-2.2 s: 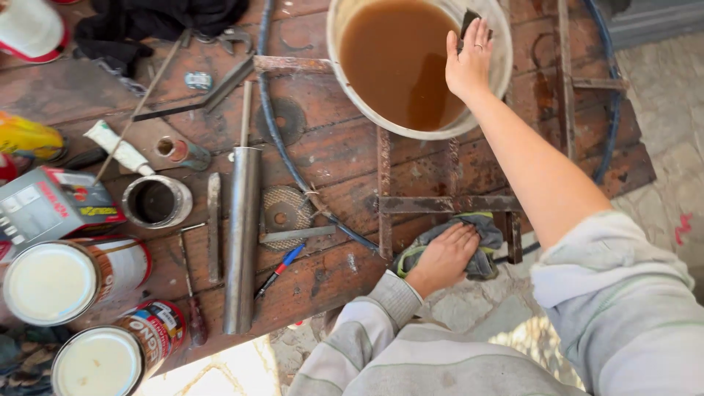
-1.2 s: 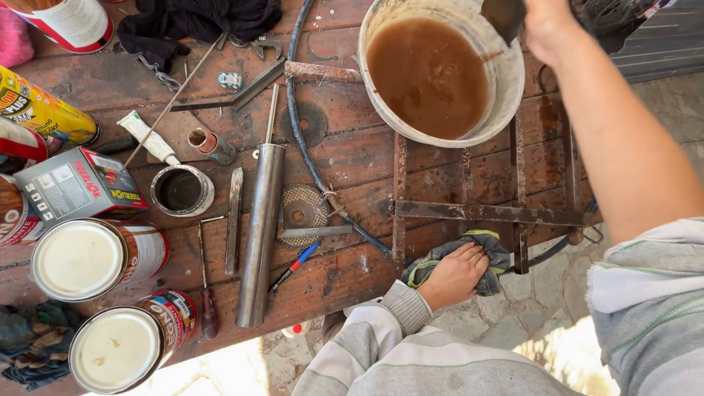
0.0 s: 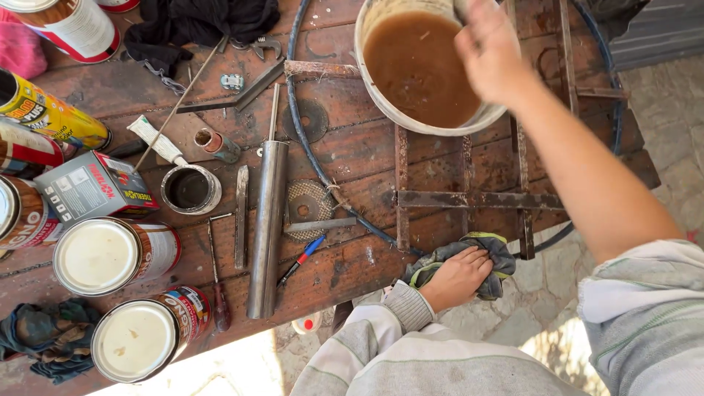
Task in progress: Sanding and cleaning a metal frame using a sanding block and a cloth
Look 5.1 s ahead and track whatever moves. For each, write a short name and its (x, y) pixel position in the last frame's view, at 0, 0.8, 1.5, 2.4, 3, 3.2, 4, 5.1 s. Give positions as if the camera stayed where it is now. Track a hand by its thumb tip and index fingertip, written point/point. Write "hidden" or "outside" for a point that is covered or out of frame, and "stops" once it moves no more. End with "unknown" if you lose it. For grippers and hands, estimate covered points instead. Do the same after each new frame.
dark sandpaper sheet: (462, 11) (468, 147) (473, 234) (476, 257) (467, 261) (483, 249) (474, 245) (473, 252)
grey cloth with yellow-green trim: (471, 264) (321, 250) (346, 251) (342, 248) stops
left hand: (480, 282)/(491, 262) (319, 274)/(303, 252) (340, 272)/(327, 246) (337, 264)/(320, 241) stops
right hand: (460, 33)/outside (485, 248)/(496, 220) (451, 254)/(469, 225) (453, 275)/(474, 246) (446, 281)/(467, 250) (457, 261)/(481, 235) (451, 261)/(470, 231) (451, 268)/(474, 239)

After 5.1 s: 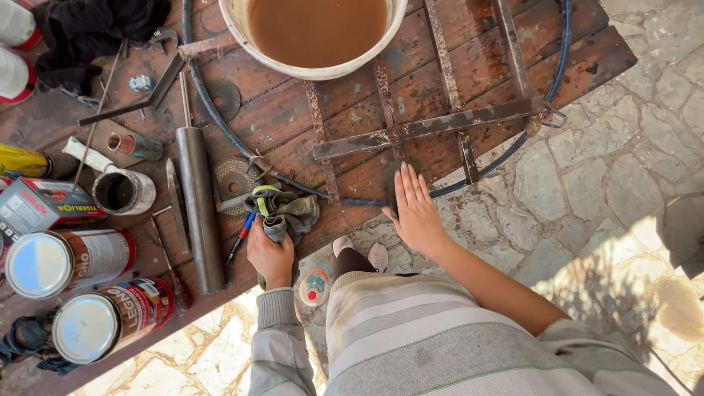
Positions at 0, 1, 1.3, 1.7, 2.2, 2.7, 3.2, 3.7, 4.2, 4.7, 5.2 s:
dark sandpaper sheet: (399, 187) (400, 198) (399, 189) (404, 198) (397, 171) (404, 196) (393, 192) (387, 184) (390, 201) (389, 178) (395, 188)
right hand: (382, 209)/(396, 174) (384, 214)/(399, 179) (382, 211)/(397, 175) (385, 223)/(398, 187) (380, 190)/(392, 158) (392, 214)/(399, 181) (382, 214)/(390, 179) (375, 204)/(385, 171) (381, 223)/(388, 190) (375, 198)/(383, 166) (377, 213)/(389, 175)

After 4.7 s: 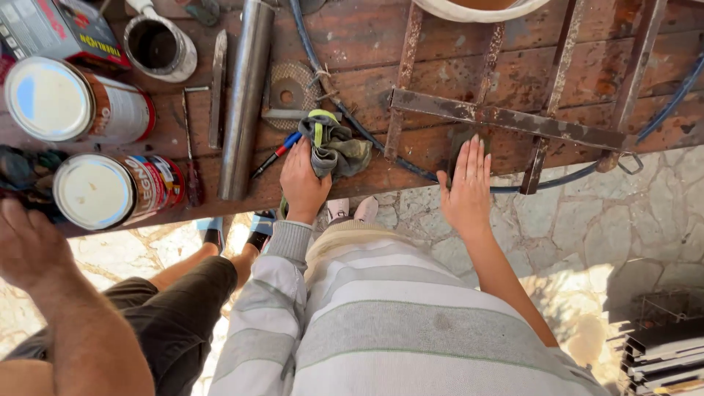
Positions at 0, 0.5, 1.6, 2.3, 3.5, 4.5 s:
dark sandpaper sheet: (463, 158) (465, 171) (468, 164) (465, 179) (462, 173) (462, 154)
right hand: (437, 172)/(464, 143) (434, 188)/(465, 155) (436, 178)/(470, 147) (432, 193)/(466, 162) (431, 188)/(463, 157) (435, 167)/(466, 138)

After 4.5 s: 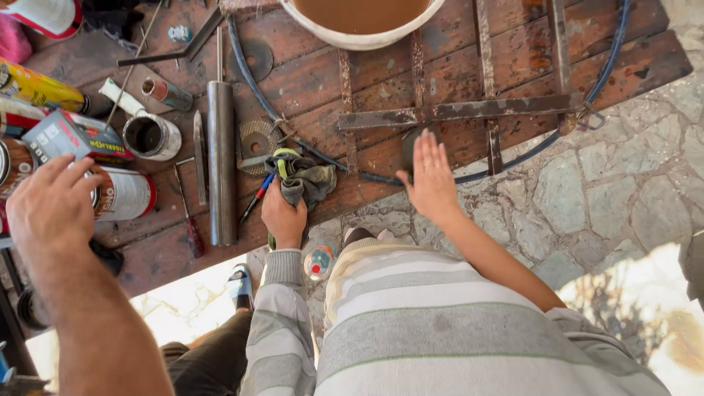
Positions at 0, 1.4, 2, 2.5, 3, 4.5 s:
dark sandpaper sheet: (416, 154) (413, 156) (425, 155) (423, 162) (465, 164) (603, 103)
grey cloth with yellow-green trim: (301, 179) (303, 178) (302, 179) (304, 180) (303, 181) (444, 194)
left hand: (296, 192)/(277, 175) (297, 192)/(277, 175) (299, 194)/(277, 175) (299, 193)/(279, 177) (297, 193)/(278, 176) (447, 234)/(438, 195)
right hand: (393, 172)/(417, 140) (395, 170)/(412, 141) (407, 170)/(429, 139) (401, 175)/(419, 145) (468, 156)/(453, 162) (642, 86)/(599, 86)

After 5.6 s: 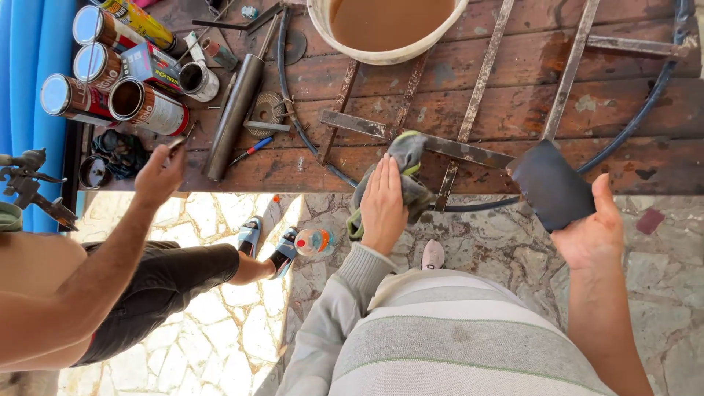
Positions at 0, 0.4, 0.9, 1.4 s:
dark sandpaper sheet: (553, 186) (520, 183) (371, 67) hidden
grey cloth with yellow-green trim: (400, 181) (375, 210) (272, 202) (281, 173)
left hand: (400, 200)/(392, 161) (362, 245)/(353, 208) (94, 159)/(102, 166) (77, 89)/(86, 92)
right hand: (605, 176)/(565, 167) (560, 167)/(523, 166) (383, 29)/(378, 39) outside

